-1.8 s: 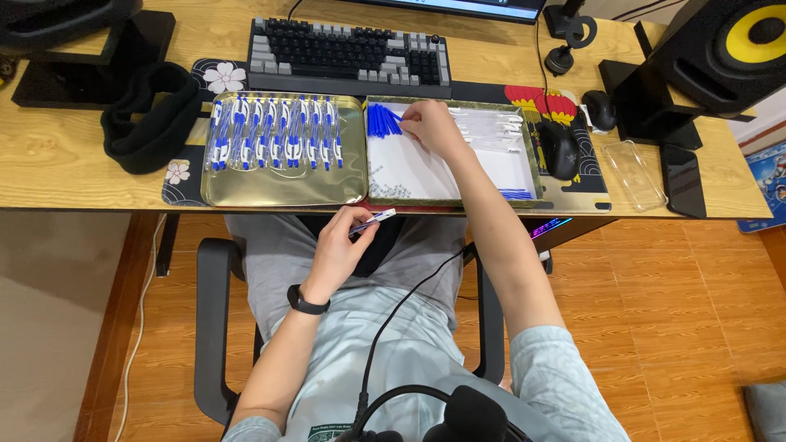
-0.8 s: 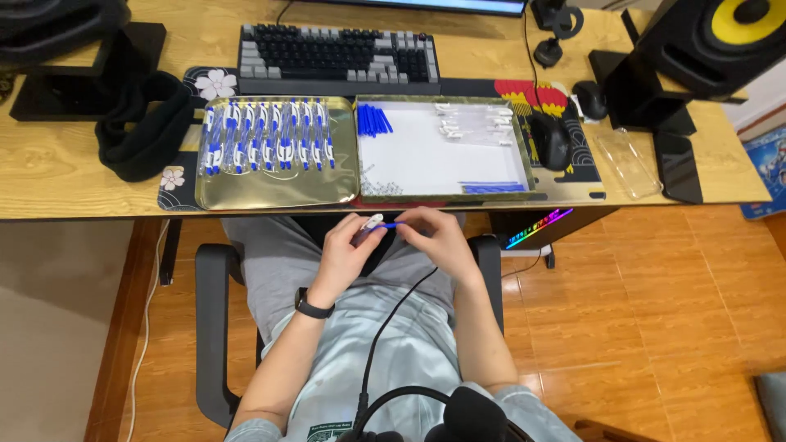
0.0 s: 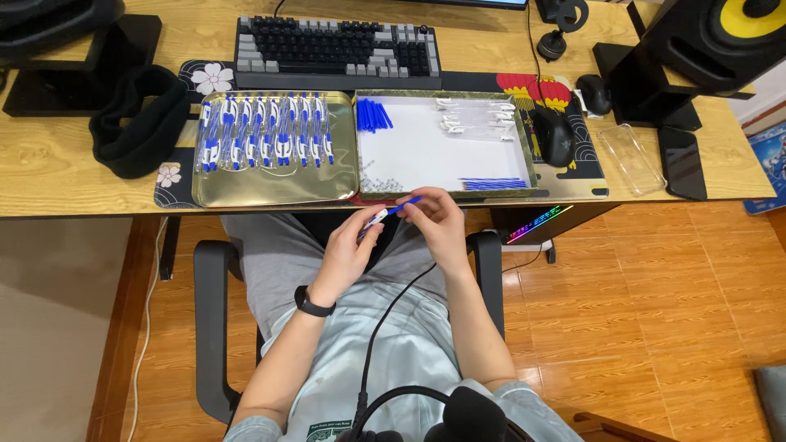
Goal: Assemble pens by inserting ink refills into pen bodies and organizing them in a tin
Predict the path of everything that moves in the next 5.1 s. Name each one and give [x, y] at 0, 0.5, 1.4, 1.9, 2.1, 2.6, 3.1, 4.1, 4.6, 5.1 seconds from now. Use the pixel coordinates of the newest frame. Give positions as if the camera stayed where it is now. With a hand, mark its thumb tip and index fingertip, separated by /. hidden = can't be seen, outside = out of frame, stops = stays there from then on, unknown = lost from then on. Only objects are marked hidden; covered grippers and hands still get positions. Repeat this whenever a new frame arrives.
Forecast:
clear pen body with white clip: [372, 222] [376, 226] [376, 235] [377, 239] [376, 240] [370, 236] [366, 234] [364, 227] stops
blue pen plunger: [404, 205] [400, 210] [397, 222] [399, 229] [394, 231] [386, 229] [380, 225] [388, 222] stops
left hand: [377, 222]/[382, 205] [384, 228]/[389, 211] [391, 232]/[394, 226] [393, 236]/[397, 229] [392, 236]/[395, 229] [387, 234]/[385, 224] [382, 232]/[371, 225] [374, 227]/[377, 217] stops
right hand: [406, 206]/[412, 191] [404, 209]/[403, 191] [405, 221]/[409, 211] [408, 226]/[412, 219] [400, 231]/[404, 222] [392, 230]/[394, 223] [385, 226]/[383, 221] [394, 218]/[380, 216] [394, 221]/[385, 217] [393, 222]/[387, 220]

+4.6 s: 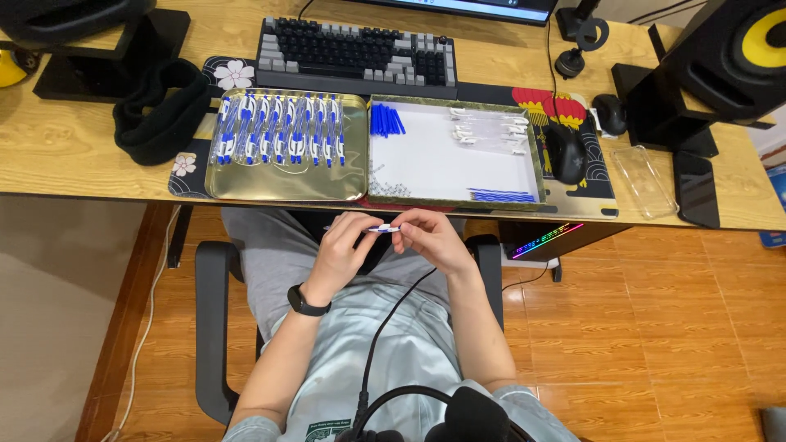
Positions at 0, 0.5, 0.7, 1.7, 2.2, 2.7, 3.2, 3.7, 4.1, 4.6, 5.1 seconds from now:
clear pen body with white clip: [372, 228] [373, 229] [373, 230] [378, 227] [376, 231] [380, 237] [376, 221] [338, 154] [352, 126] [358, 115] [344, 109]
blue pen plunger: [395, 228] [395, 229] [396, 230] [403, 224] [400, 228] [397, 240] [398, 218] [354, 142] hidden hidden hidden
left hand: [375, 230]/[382, 222] [375, 231]/[383, 224] [376, 231]/[384, 224] [381, 230]/[382, 219] [378, 231]/[382, 224] [382, 234]/[387, 227] [376, 225]/[379, 212] [330, 173]/[338, 159] [347, 138]/[347, 138] [358, 128]/[357, 132] [343, 128]/[342, 130]
right hand: [402, 227]/[392, 222] [400, 228]/[394, 226] [400, 228]/[394, 226] [422, 209]/[386, 214] [406, 223]/[385, 224] [402, 234]/[390, 234] [420, 210]/[396, 207] [418, 213]/[399, 209] stops

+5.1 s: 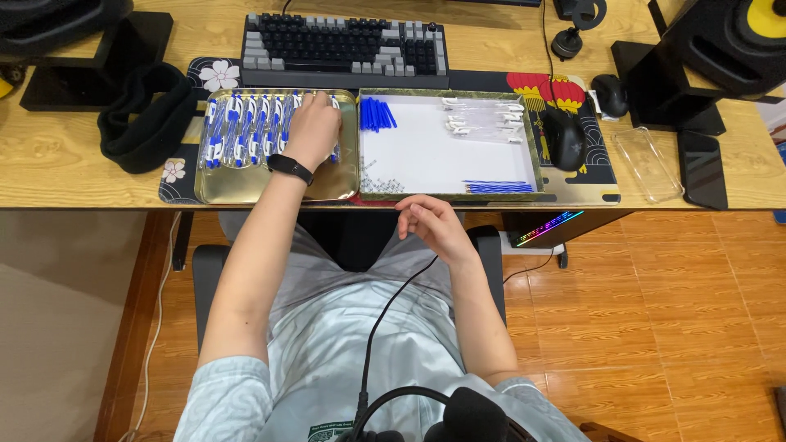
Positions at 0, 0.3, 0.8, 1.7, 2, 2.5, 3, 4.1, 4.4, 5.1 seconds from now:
clear pen body with white clip: [334, 106] hidden hidden [335, 127] stops
clear pen body with white clip: hidden hidden hidden [486, 107] [488, 109] [427, 178] [347, 203] [365, 216] stops
small metal spring: hidden hidden hidden hidden hidden hidden hidden [396, 159] [380, 188] [377, 201]
left hand: [334, 126]/[333, 127] [338, 121]/[336, 119] [342, 118]/[345, 114] [405, 253]/[414, 246] [402, 250]/[413, 243] [385, 233]/[387, 215] [342, 217]/[346, 202] [370, 222]/[372, 203] [367, 222]/[369, 205] [365, 219]/[367, 204]
right hand: [413, 206]/[397, 207] [413, 206]/[397, 206] [461, 169]/[449, 164] [502, 114]/[501, 108] [506, 106]/[505, 105] [418, 182]/[412, 176] [392, 148]/[390, 146] [401, 160]/[398, 150] [389, 188]/[377, 181] [383, 203]/[375, 198]

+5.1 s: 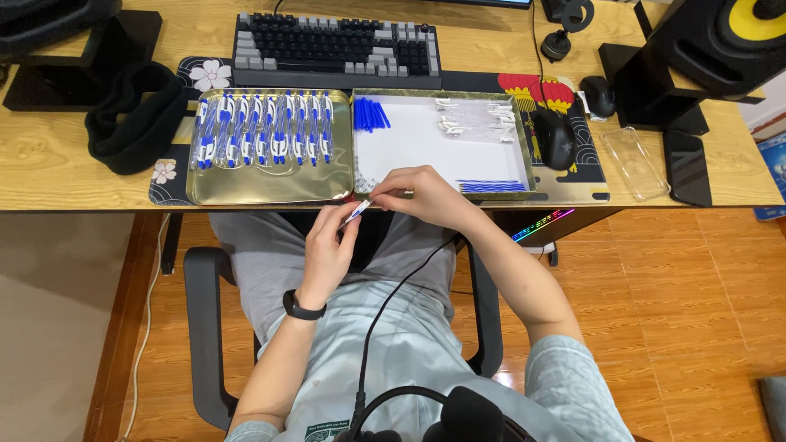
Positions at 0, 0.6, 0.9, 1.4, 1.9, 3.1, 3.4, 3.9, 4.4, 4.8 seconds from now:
clear pen body with white clip: [355, 214] [359, 216] [359, 213] [366, 217] [364, 218] [365, 230] [360, 229] [361, 226] stops
thin blue ink refill: hidden hidden hidden [489, 184] [491, 187] [401, 220] [406, 214] [412, 188] [403, 192] [396, 189]
left hand: [357, 218]/[359, 203] [361, 219]/[365, 203] [360, 220]/[364, 202] [367, 222]/[370, 205] [366, 222]/[371, 206] [378, 231]/[378, 223] [373, 229]/[372, 225] [374, 226]/[376, 212] [371, 226]/[373, 211] [367, 223]/[362, 211]
right hand: [376, 201]/[367, 196] [373, 208]/[364, 196] [453, 166]/[453, 159] [484, 185]/[484, 182] [487, 192]/[489, 186] [410, 220]/[404, 218] [407, 219]/[398, 213] [418, 187]/[407, 181] [404, 199]/[401, 180] [401, 190]/[414, 165]

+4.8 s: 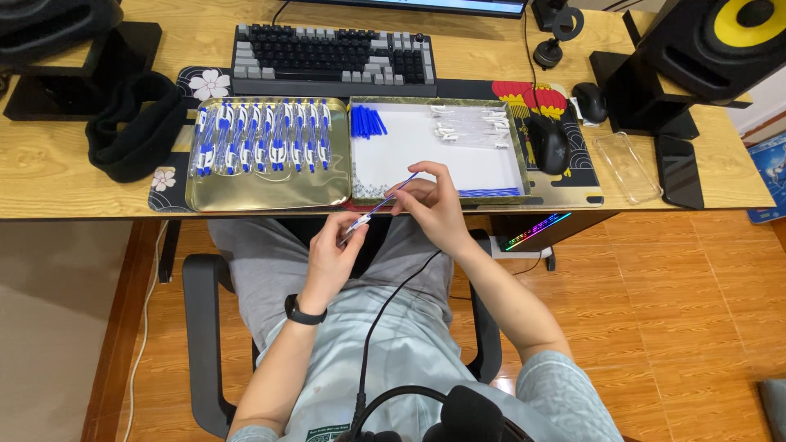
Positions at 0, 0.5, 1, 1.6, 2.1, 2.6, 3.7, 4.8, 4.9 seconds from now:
blue pen plunger: hidden [379, 123] [379, 123] [389, 120] [409, 141] [425, 202] [412, 218] [383, 226] [381, 227]
left hand: [365, 228]/[360, 216] [351, 220]/[349, 208] [358, 224]/[356, 211] [357, 224]/[354, 211] [357, 226]/[354, 216] [363, 230]/[365, 216] [377, 236]/[379, 224] stops
right hand: [398, 195]/[411, 170] [403, 170]/[390, 158] [386, 126]/[385, 128] [395, 126]/[397, 124] [414, 150]/[412, 136] [417, 208]/[417, 197] [415, 213]/[415, 198] [390, 225]/[394, 204] [389, 226]/[396, 215]

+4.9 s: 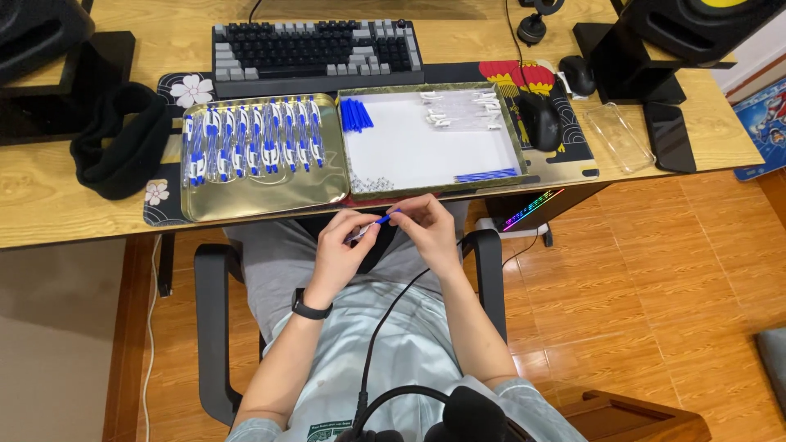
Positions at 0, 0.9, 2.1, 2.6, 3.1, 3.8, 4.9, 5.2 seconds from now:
clear pen body with white clip: [361, 232] [368, 235] [378, 223] [379, 224] [379, 225] [379, 228] [379, 219] [370, 219]
right hand: [393, 216]/[398, 204] [401, 220]/[409, 214] [406, 210]/[411, 207] [401, 214]/[405, 210] [400, 212]/[386, 210] [403, 216]/[388, 218] [543, 115]/[566, 101] [533, 133]/[546, 104]

